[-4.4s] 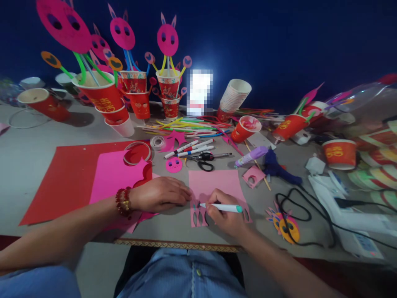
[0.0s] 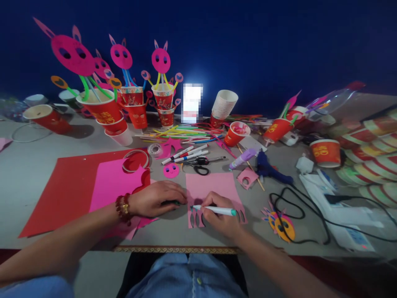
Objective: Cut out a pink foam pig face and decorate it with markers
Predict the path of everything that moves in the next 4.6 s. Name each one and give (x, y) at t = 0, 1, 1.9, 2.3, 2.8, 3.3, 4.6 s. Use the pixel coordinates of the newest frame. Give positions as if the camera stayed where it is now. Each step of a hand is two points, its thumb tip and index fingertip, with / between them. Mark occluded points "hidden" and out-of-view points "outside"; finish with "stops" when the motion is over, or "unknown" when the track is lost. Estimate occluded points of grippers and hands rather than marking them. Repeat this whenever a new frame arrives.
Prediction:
white marker with green end: (216, 209) (231, 201) (241, 227) (240, 225) (219, 181) (206, 153) (206, 153)
green marker cap: hidden (175, 183) (197, 214) (204, 218) hidden hidden hidden
light pink sheet with cutouts: (212, 188) (212, 188) (212, 188) (212, 188) (212, 188) (212, 188) (191, 189)
left hand: (179, 206)/(189, 206) (177, 186)/(184, 184) (204, 219)/(211, 208) (205, 223)/(198, 225) (201, 153)/(198, 151) (183, 174)/(190, 170) (181, 188)/(179, 194)
right hand: (205, 208)/(205, 213) (217, 193)/(218, 195) (220, 219)/(218, 222) (226, 220)/(225, 227) (244, 195)/(235, 191) (216, 225)/(211, 206) (205, 227)/(197, 227)

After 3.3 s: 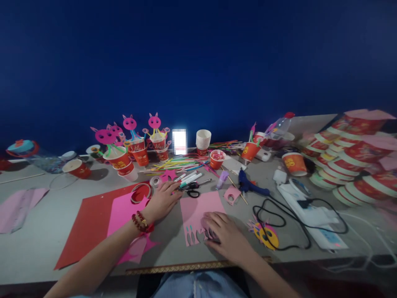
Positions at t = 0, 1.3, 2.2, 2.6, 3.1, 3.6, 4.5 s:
light pink sheet with cutouts: (202, 212) (181, 209) (159, 168) (163, 170) (170, 172) (173, 181) (179, 186)
black-handled scissors: (191, 190) (191, 190) (191, 190) (188, 190) (205, 210) (203, 232) (195, 222)
left hand: (178, 198)/(184, 194) (173, 209)/(173, 214) (151, 185)/(151, 187) (155, 185)/(154, 187) (159, 186)/(160, 189) (171, 192)/(171, 192) (177, 197)/(177, 194)
right hand: (208, 240)/(202, 223) (191, 237)/(185, 237) (198, 193)/(195, 191) (195, 194)/(190, 190) (211, 220)/(206, 216) (202, 244)/(206, 244) (193, 228)/(194, 228)

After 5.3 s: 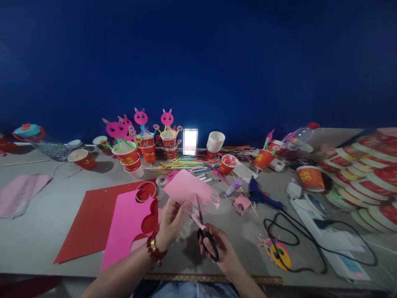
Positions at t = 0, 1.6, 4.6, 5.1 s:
light pink sheet with cutouts: (189, 191) (194, 194) (196, 199) (200, 200)
black-handled scissors: (204, 232) (208, 235) hidden (210, 241)
right hand: (205, 239)/(202, 232) (204, 241)/(212, 246) unknown

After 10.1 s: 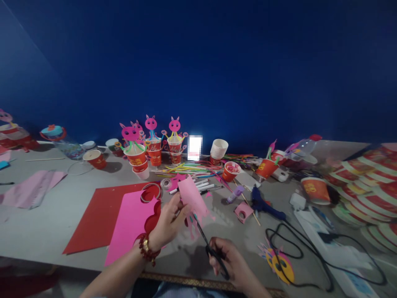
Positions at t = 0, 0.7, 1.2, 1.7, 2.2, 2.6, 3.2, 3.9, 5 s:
left hand: (189, 205)/(191, 197) (190, 212)/(191, 207) (191, 212)/(189, 215) (192, 212)/(191, 214) (193, 212)/(193, 212) (192, 213)/(193, 214) (192, 214)/(192, 216) stops
right hand: (203, 258)/(214, 258) (215, 261)/(215, 258) (216, 260)/(212, 258) (216, 260)/(211, 259) (214, 260)/(213, 257) (215, 261)/(213, 257) (213, 261)/(214, 258) (213, 261)/(213, 259) (211, 257)/(213, 256)

